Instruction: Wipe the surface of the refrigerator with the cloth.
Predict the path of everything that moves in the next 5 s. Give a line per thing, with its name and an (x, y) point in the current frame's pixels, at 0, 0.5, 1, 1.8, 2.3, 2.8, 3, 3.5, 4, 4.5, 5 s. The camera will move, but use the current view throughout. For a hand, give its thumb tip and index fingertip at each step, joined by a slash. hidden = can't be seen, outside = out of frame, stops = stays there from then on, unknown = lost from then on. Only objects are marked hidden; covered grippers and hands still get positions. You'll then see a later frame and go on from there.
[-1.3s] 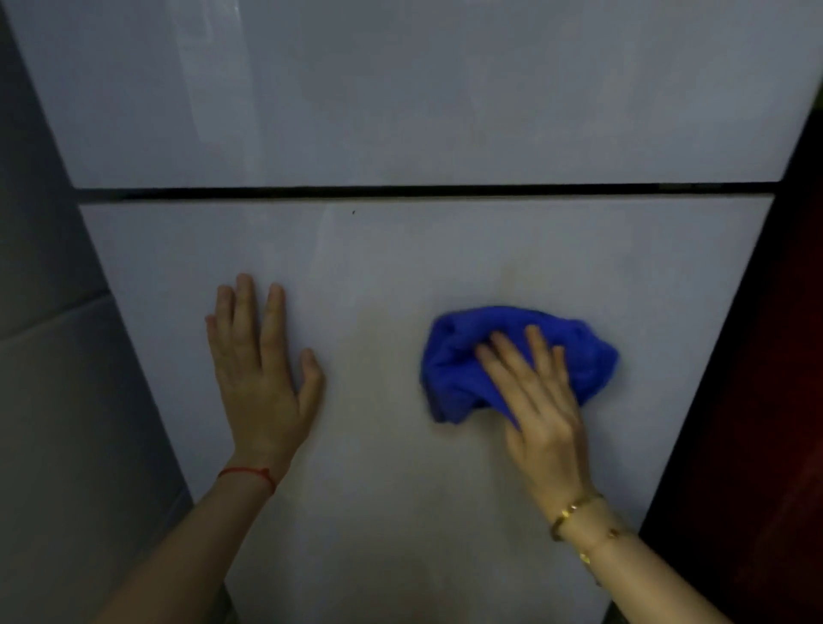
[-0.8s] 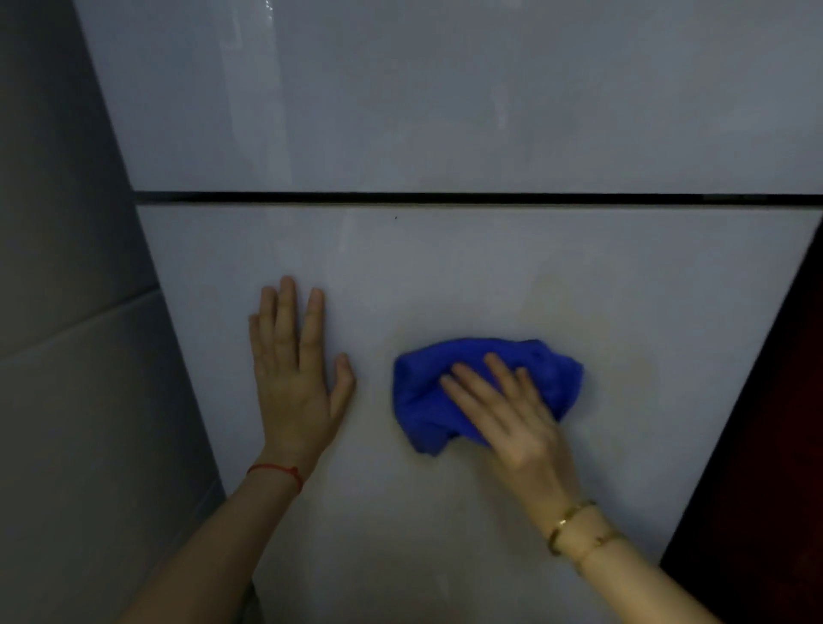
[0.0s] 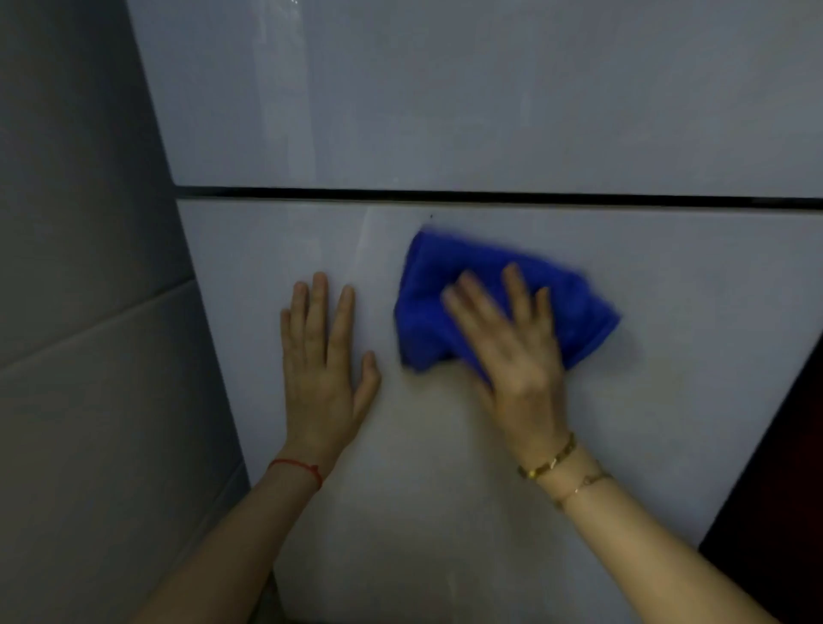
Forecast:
blue cloth: (499, 301) (494, 315) (677, 385) (553, 424) (483, 367) (487, 362) (602, 231) (629, 303) (622, 379) (515, 348) (436, 407)
left hand: (368, 342)/(338, 281) (364, 345)/(333, 282) (359, 379)/(332, 324) (321, 325)/(281, 268) (310, 322)/(271, 262) (312, 322)/(273, 260) (311, 322)/(274, 263) (310, 320)/(273, 261) (310, 322)/(272, 263) (311, 323)/(272, 264) (313, 351)/(279, 296)
right hand: (478, 331)/(465, 285) (469, 341)/(461, 295) (656, 404)/(691, 367) (553, 436)/(520, 405) (491, 380)/(457, 346) (489, 381)/(458, 341) (575, 261)/(595, 205) (605, 329)/(624, 275) (604, 406)/(607, 351) (506, 370)/(486, 321) (436, 424)/(407, 398)

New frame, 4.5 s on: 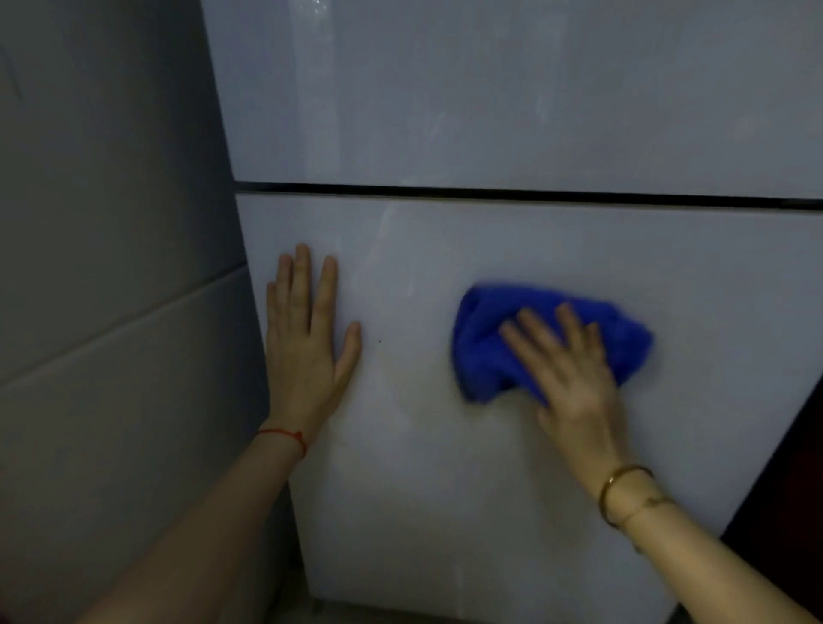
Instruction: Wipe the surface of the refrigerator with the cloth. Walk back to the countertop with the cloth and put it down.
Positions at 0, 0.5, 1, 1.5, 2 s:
blue cloth: (545, 341) (467, 396) (737, 502) hidden hidden
left hand: (351, 314)/(318, 257) (352, 339)/(322, 287) (372, 458)/(379, 447) unknown
right hand: (535, 362)/(518, 314) (466, 412)/(439, 387) (799, 539)/(742, 465) unknown

